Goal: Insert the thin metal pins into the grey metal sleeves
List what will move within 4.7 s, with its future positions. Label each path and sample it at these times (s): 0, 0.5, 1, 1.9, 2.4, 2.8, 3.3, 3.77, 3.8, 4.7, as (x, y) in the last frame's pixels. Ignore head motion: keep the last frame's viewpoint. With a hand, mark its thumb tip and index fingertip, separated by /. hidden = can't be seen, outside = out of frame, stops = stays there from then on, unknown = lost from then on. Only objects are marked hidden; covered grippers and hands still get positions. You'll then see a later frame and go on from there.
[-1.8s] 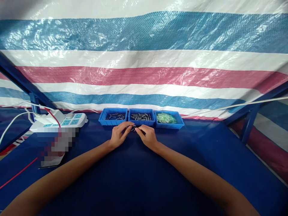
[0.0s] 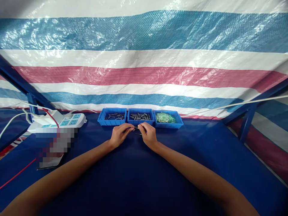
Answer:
left hand: (133, 129)/(134, 128) (132, 128)/(130, 131) (133, 129)/(134, 127) (131, 129)/(132, 123) (132, 128)/(132, 127) (131, 127)/(128, 133) (133, 128)/(133, 127) (132, 127)/(132, 128) stops
right hand: (140, 125)/(139, 129) (137, 130)/(135, 129) (139, 126)/(137, 129) (136, 130)/(134, 126) (138, 128)/(137, 133) (136, 130)/(134, 130) (139, 127)/(138, 132) (137, 130)/(135, 128) (137, 129)/(135, 129) (138, 128)/(136, 126)

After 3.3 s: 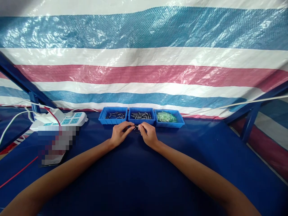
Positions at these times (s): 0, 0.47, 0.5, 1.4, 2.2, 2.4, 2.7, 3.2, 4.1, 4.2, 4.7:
grey metal sleeve with thin pin: (136, 126) (134, 126) (134, 126) (135, 126) (135, 126) (135, 127) (131, 123) (129, 121) hidden hidden hidden
left hand: (133, 128)/(134, 126) (132, 126)/(132, 127) (133, 126)/(132, 128) (132, 127)/(132, 129) (133, 127)/(133, 126) (133, 127)/(133, 126) (128, 125)/(131, 122) (128, 122)/(131, 117) (129, 119)/(131, 117) (131, 124)/(134, 122) (133, 128)/(135, 127)
right hand: (140, 126)/(139, 131) (137, 129)/(136, 128) (137, 129)/(136, 128) (139, 127)/(137, 125) (138, 127)/(136, 128) (137, 128)/(136, 130) (138, 127)/(137, 131) (139, 126)/(136, 127) (138, 128)/(137, 130) (137, 127)/(137, 129) (137, 127)/(138, 125)

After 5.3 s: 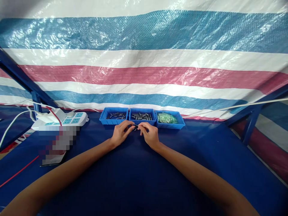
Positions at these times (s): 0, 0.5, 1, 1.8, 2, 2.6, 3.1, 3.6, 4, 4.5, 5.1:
left hand: (133, 127)/(134, 125) (134, 128)/(134, 129) (134, 130)/(136, 127) (133, 128)/(133, 128) (134, 129)/(134, 127) (134, 130)/(134, 132) (134, 129)/(134, 129) (131, 126)/(134, 121) (133, 129)/(134, 124) (132, 127)/(131, 129) (135, 131)/(136, 127)
right hand: (141, 126)/(138, 126) (141, 126)/(140, 127) (141, 125)/(141, 131) (140, 127)/(138, 128) (140, 126)/(138, 128) (142, 126)/(142, 134) (139, 127)/(138, 130) (139, 128)/(139, 133) (139, 128)/(137, 129) (137, 130)/(135, 130) (141, 125)/(140, 132)

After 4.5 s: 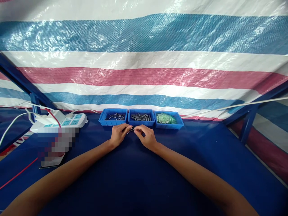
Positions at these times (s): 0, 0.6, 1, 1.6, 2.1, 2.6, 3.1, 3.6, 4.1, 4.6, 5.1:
grey metal sleeve with thin pin: (133, 128) (137, 128) (134, 127) (135, 128) (117, 109) hidden hidden hidden hidden hidden hidden
left hand: (131, 127)/(130, 130) (134, 131)/(135, 128) (131, 128)/(132, 129) (132, 129)/(133, 127) (118, 109)/(119, 108) (130, 123)/(132, 121) (132, 127)/(133, 125) (134, 130)/(136, 127) (131, 128)/(132, 127) (132, 129)/(132, 128) (129, 127)/(131, 125)
right hand: (136, 130)/(135, 131) (140, 125)/(140, 132) (138, 128)/(136, 130) (136, 130)/(135, 135) (138, 128)/(136, 131) (139, 131)/(136, 129) (139, 130)/(138, 131) (140, 127)/(139, 126) (139, 127)/(137, 129) (137, 129)/(136, 132) (138, 127)/(137, 132)

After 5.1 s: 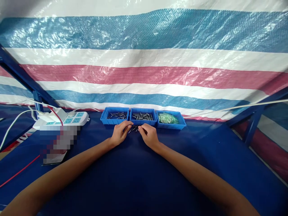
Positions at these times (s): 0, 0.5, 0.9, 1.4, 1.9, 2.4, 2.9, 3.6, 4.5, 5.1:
grey metal sleeve with thin pin: (134, 126) (135, 127) (137, 127) (136, 127) (135, 127) (138, 128) (136, 128) (135, 127) (136, 128) (122, 108)
left hand: (130, 126)/(133, 125) (132, 129)/(133, 125) (134, 129)/(134, 126) (132, 129)/(133, 129) (132, 128)/(133, 131) (136, 132)/(136, 129) (134, 129)/(134, 130) (133, 129)/(134, 124) (134, 129)/(129, 133) (122, 109)/(120, 114)

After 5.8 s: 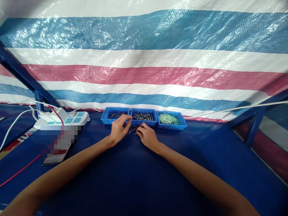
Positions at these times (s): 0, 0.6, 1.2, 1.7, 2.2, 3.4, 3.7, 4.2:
left hand: (130, 120)/(132, 118) (134, 127)/(136, 125) (134, 128)/(134, 131) (134, 128)/(134, 131) (135, 131)/(137, 129) (134, 129)/(135, 125) (135, 130)/(136, 128) (134, 128)/(131, 132)

